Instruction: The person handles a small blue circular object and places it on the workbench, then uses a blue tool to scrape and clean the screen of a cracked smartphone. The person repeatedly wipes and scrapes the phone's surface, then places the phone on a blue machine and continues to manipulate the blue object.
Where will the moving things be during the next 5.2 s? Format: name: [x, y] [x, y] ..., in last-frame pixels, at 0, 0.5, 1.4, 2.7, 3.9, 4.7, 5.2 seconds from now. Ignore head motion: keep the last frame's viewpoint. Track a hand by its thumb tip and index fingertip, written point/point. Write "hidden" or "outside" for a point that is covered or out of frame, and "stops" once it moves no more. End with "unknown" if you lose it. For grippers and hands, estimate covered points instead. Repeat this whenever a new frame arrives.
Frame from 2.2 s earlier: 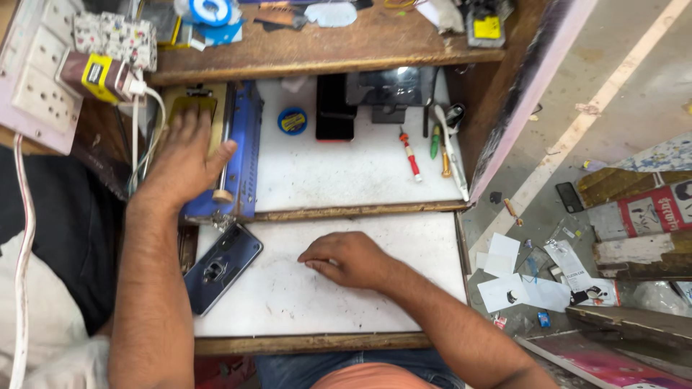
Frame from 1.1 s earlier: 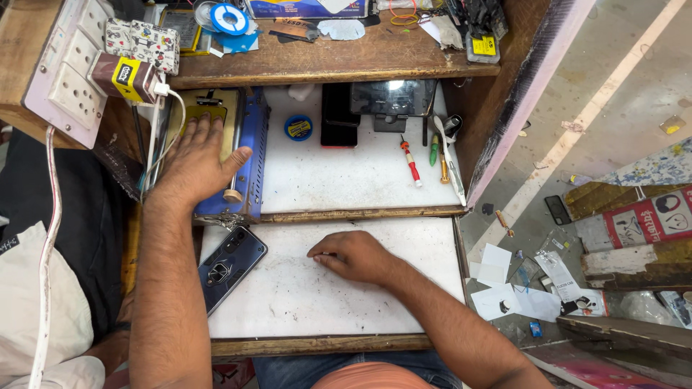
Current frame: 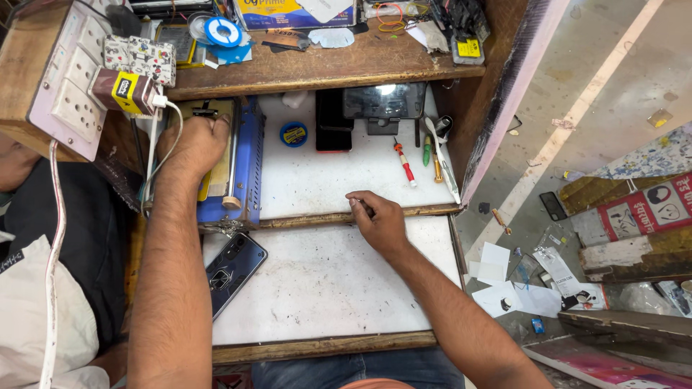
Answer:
left hand: [233, 107]/[221, 132] [227, 106]/[218, 130] [214, 93]/[212, 100] [225, 103]/[213, 104] [227, 105]/[215, 115] [211, 138]/[207, 133] [210, 134]/[209, 131]
right hand: [348, 198]/[345, 191] [348, 189]/[356, 211] [341, 193]/[365, 211] [341, 192]/[358, 206] stops

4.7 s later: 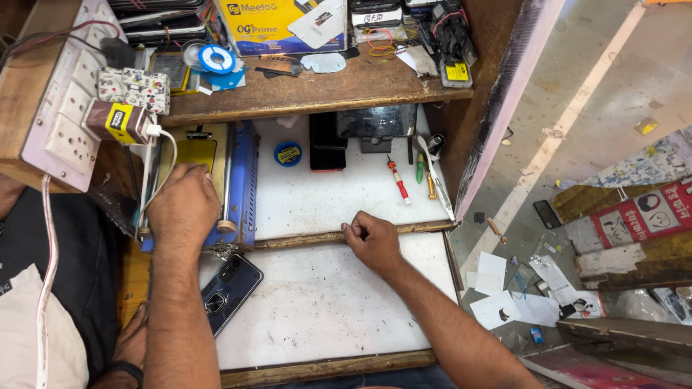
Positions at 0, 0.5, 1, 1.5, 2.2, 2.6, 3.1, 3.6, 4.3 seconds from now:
left hand: [210, 170]/[206, 164] [209, 166]/[209, 162] [223, 134]/[206, 161] [221, 138]/[207, 163] [229, 159]/[208, 139] [246, 182]/[206, 149] [250, 180]/[206, 146] [248, 176]/[208, 149] [215, 165]/[211, 152]

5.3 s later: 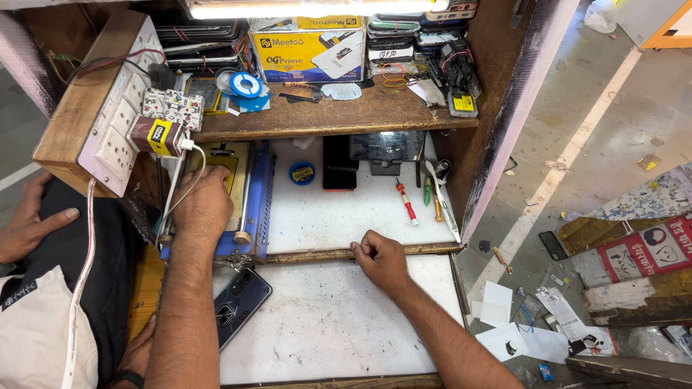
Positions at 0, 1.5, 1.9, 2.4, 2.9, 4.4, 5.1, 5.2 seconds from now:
left hand: [225, 182]/[229, 169] [235, 158]/[226, 182] [231, 173]/[221, 171] [231, 185]/[228, 171] [223, 187]/[219, 178] [227, 189]/[214, 180] [216, 233]/[205, 211] [217, 237]/[206, 213]

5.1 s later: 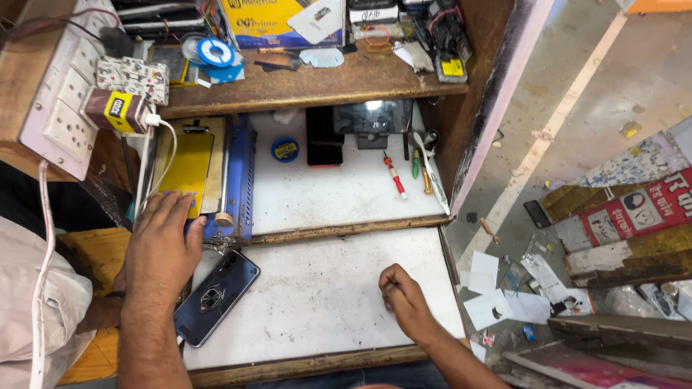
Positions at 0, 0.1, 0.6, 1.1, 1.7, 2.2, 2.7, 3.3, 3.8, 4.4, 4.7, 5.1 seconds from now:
cracked phone screen with yellow backing: [186, 172] [186, 172] [186, 172] [186, 172] [186, 172] [186, 172] [187, 171] [196, 159] [340, 285] stops
small blue round wire spool: [284, 149] [284, 149] [284, 149] [284, 149] [284, 149] [284, 149] [284, 149] [284, 149] [284, 149] [284, 149] [287, 150] [321, 191]
left hand: [199, 218]/[186, 197] [201, 223]/[187, 198] [199, 224]/[189, 198] [204, 194]/[195, 164] [224, 142]/[217, 155] [222, 159]/[211, 154] [201, 218]/[190, 185] [175, 188]/[178, 172] [314, 230]/[326, 230] [300, 247]/[296, 245] [293, 149]/[286, 131] [314, 199]/[314, 180]
right hand: [391, 287]/[383, 287] [387, 287]/[380, 288] [378, 286]/[371, 281] [374, 288]/[367, 281] [400, 283]/[394, 276] [390, 272]/[385, 274] [392, 272]/[383, 282] [387, 274]/[377, 283] [403, 269]/[379, 245] [405, 283]/[400, 263] [409, 273]/[407, 254] [378, 270]/[384, 233]

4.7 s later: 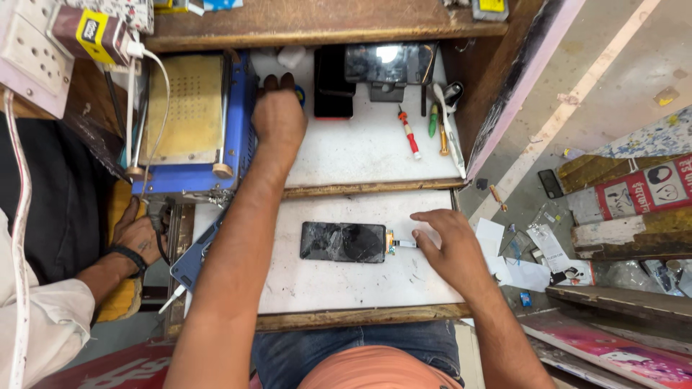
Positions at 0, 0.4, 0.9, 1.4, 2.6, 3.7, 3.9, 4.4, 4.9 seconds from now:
small blue round wire spool: [292, 97] [327, 144] [297, 252] [304, 230] [282, 259] [301, 275] [291, 272] [294, 285] [291, 277]
left hand: [298, 96]/[291, 74] [319, 153]/[320, 132] [302, 255]/[289, 243] [306, 230]/[295, 222] [281, 257]/[291, 246] [319, 276]/[308, 252] [309, 272]/[295, 255] [306, 284]/[306, 253] [309, 285]/[307, 261]
right hand: [416, 235]/[415, 216] [384, 230]/[393, 192] [383, 247]/[378, 262] [368, 220]/[362, 209] [373, 218]/[373, 221] [386, 197]/[378, 213] [385, 219]/[379, 237] [355, 227]/[350, 220] [354, 229]/[350, 219]

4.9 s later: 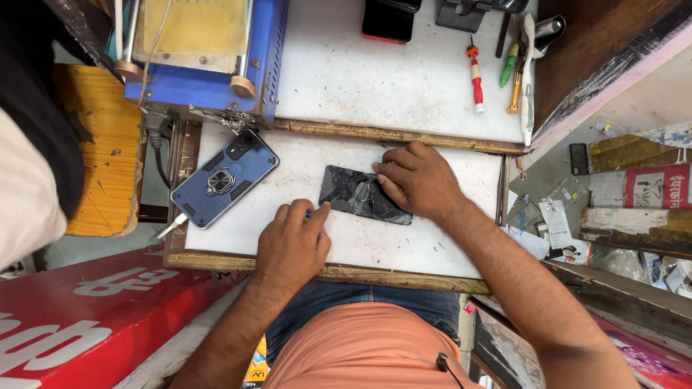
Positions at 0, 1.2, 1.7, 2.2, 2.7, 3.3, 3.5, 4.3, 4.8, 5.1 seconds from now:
small blue round wire spool: [305, 218] [325, 219] [324, 218] [327, 221] [326, 219] [314, 200] [316, 182] hidden hidden hidden
left hand: [323, 230]/[324, 205] [345, 216]/[335, 206] [343, 218]/[333, 206] [345, 215]/[334, 209] [345, 214]/[333, 207] [334, 198]/[323, 190] [335, 176]/[330, 165] [354, 123]/[342, 126] [338, 123]/[328, 127] [308, 172]/[295, 170]
right hand: [381, 178]/[378, 166] [413, 215]/[393, 171] [413, 214]/[403, 177] [414, 215]/[405, 178] [414, 216]/[414, 182] [410, 218]/[409, 173] [404, 227]/[405, 178] [404, 227]/[396, 175] [405, 226]/[387, 177] [405, 229]/[381, 170]

